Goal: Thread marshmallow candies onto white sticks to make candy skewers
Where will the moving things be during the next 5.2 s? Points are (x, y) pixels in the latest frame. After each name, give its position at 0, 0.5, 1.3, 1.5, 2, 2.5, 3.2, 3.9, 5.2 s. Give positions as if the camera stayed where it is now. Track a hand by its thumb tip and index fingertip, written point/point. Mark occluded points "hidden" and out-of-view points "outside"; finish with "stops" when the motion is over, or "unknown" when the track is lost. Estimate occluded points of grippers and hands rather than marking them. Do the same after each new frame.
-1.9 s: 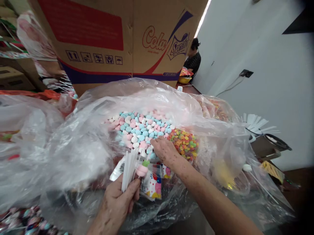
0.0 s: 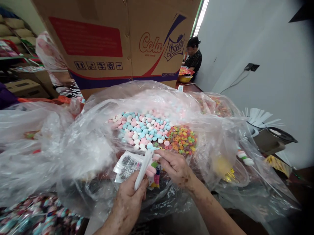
bundle of white sticks: (143, 169) (142, 166) (139, 160) (139, 160) (140, 162) (139, 162) (140, 162) (155, 168) (152, 168)
pink and white candy skewer: (150, 172) (151, 177) (150, 165) (150, 164) (150, 166) (150, 166) (151, 167) (161, 172) (157, 173)
pale pink marshmallow pair: (157, 157) (155, 169) (156, 155) (155, 155) (156, 156) (156, 156) (157, 158) (167, 164) (161, 171)
yellow-orange gummy ring: hidden hidden hidden hidden hidden hidden hidden (177, 155) (165, 168)
right hand: (160, 158)/(151, 153) (159, 173)/(149, 160) (180, 154)/(177, 157) (182, 155)/(176, 153) (182, 155)/(181, 159) (184, 154)/(179, 154) (178, 156)/(175, 159) (176, 156)/(176, 152) (166, 167)/(164, 170)

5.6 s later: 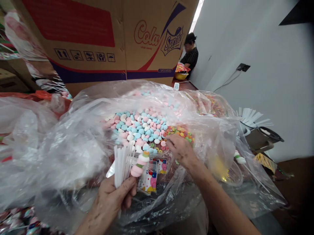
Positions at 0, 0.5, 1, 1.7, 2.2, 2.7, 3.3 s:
bundle of white sticks: (122, 166) (113, 166) (117, 166) (119, 167) (122, 168) (132, 168) (136, 166)
pink and white candy skewer: (138, 168) (130, 166) (133, 167) (134, 168) (137, 169) (140, 169) (142, 169)
pale pink marshmallow pair: (143, 159) (133, 157) (137, 158) (138, 158) (141, 160) (145, 160) (147, 161)
yellow-orange gummy ring: (146, 154) (136, 151) (140, 152) (142, 152) (144, 154) (149, 155) (151, 156)
white and pink marshmallow pair: hidden hidden (159, 143) (159, 137) (159, 141) (158, 146) (155, 150)
left hand: (136, 175)/(133, 195) (126, 173)/(124, 193) (130, 173)/(127, 193) (132, 173)/(128, 193) (134, 175)/(130, 196) (136, 177)/(138, 182) (137, 177)/(141, 178)
right hand: (167, 143)/(164, 144) (163, 140)/(162, 141) (161, 145)/(159, 146) (160, 142)/(157, 143) (159, 144)/(155, 146) (158, 145)/(161, 143) (155, 150)/(157, 148)

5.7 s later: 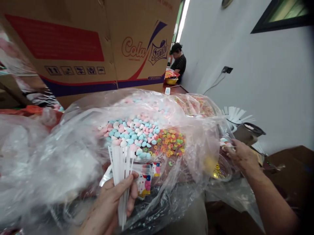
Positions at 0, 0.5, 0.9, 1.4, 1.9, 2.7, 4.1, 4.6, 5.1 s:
bundle of white sticks: (122, 171) (115, 163) (115, 164) (112, 168) (104, 170) (107, 170) (121, 169) (128, 165) (127, 167)
pink and white candy skewer: (228, 148) (226, 155) stops
white stick for blue candy skewer: hidden hidden hidden (131, 165) (123, 165) (125, 167) (135, 166) stops
pink and blue marshmallow pair: hidden hidden hidden hidden hidden (150, 148) (152, 143) (146, 146) (144, 151)
left hand: (137, 172)/(138, 176) (134, 162)/(134, 164) (134, 168)/(136, 178) (130, 173)/(127, 193) (121, 174)/(120, 193) (124, 175)/(122, 196) (129, 177)/(130, 183) stops
right hand: (227, 145)/(227, 143) (117, 221)/(126, 189) (128, 192)/(131, 163) (147, 148)/(144, 151) (152, 144)/(149, 144) (154, 147)/(150, 148) (151, 143)/(148, 144) (147, 145)/(147, 141) (144, 153)/(142, 148)

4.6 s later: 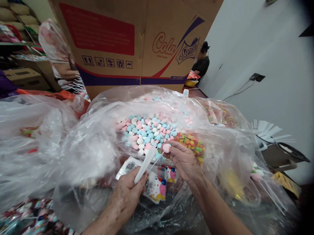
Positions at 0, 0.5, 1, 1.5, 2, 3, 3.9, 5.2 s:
bundle of white sticks: (145, 164) (144, 166) (145, 165) (145, 169) (143, 170) (157, 175) (144, 173) (130, 167)
white stick for blue candy skewer: (153, 166) (151, 168) (155, 171) (156, 172) (154, 172) (164, 179) (158, 177) (143, 168)
pink and blue marshmallow pair: (167, 148) (163, 153) (157, 168) (157, 169) (156, 170) (166, 177) (159, 175) (144, 167)
orange gummy ring: hidden hidden hidden hidden hidden (185, 159) (163, 169) (148, 161)
left hand: (147, 175)/(147, 183) (147, 175)/(147, 185) (153, 176)/(149, 185) (155, 178)/(152, 183) (154, 180)/(151, 184) (158, 185)/(158, 194) (156, 184)/(150, 198) (142, 177)/(135, 191)
right hand: (168, 147)/(167, 143) (163, 155)/(160, 149) (160, 168)/(153, 160) (187, 161)/(183, 164) (188, 161)/(183, 162) (186, 161)/(184, 159) (188, 160)/(183, 157) (174, 147)/(171, 150)

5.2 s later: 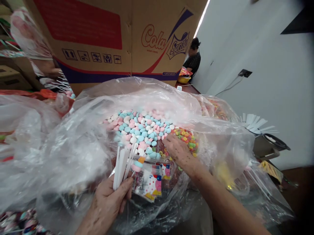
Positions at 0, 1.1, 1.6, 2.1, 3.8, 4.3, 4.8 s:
bundle of white sticks: (122, 168) (122, 168) (124, 169) hidden (141, 167) (136, 168) (130, 169)
white stick for blue candy skewer: (136, 168) (136, 169) (137, 170) hidden (148, 169) (146, 169) (144, 169)
pink and blue marshmallow pair: (137, 166) (137, 167) (138, 168) hidden (149, 168) (146, 169) (143, 171)
orange gummy ring: (141, 160) (141, 160) (143, 161) hidden (152, 162) (149, 163) (146, 165)
blue marshmallow pair: hidden (159, 147) (161, 142) (160, 143) (157, 151) (154, 156) (148, 159)
left hand: (135, 178)/(129, 192) (134, 178)/(128, 194) (135, 178)/(134, 182) unknown
right hand: (169, 145)/(165, 147) (160, 147)/(157, 148) (163, 142)/(158, 141) (162, 143)/(161, 144) (158, 154)/(154, 146) (157, 161)/(150, 150) (166, 164)/(162, 149)

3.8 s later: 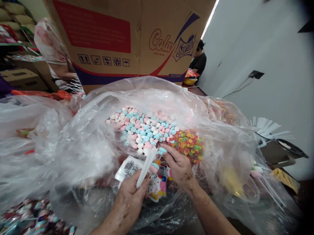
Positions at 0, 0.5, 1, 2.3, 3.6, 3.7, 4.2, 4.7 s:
bundle of white sticks: (146, 167) (141, 167) (136, 168) (136, 167) (129, 167) (124, 168) (118, 168) (118, 167)
white stick for blue candy skewer: (153, 169) (151, 169) (149, 169) (147, 170) (146, 168) (141, 169) (135, 168) (135, 168)
pink and blue marshmallow pair: (154, 168) (151, 169) (148, 170) (147, 172) (144, 170) (140, 171) (133, 171) (133, 170)
orange gummy ring: (158, 162) (154, 163) (151, 165) (150, 167) (147, 166) (143, 166) (137, 166) (136, 165)
blue marshmallow pair: (162, 151) (159, 156) (154, 159) (152, 160) (150, 159) (146, 160) (139, 160) (139, 158)
yellow gummy ring: hidden hidden hidden hidden (153, 153) (148, 154) (141, 154) (141, 153)
right hand: (164, 154)/(159, 147) (162, 161)/(155, 151) (171, 165)/(167, 150) (168, 152)/(163, 153) (177, 146)/(173, 146) (176, 147)/(173, 151) (165, 156)/(163, 158) (161, 147)/(158, 147)

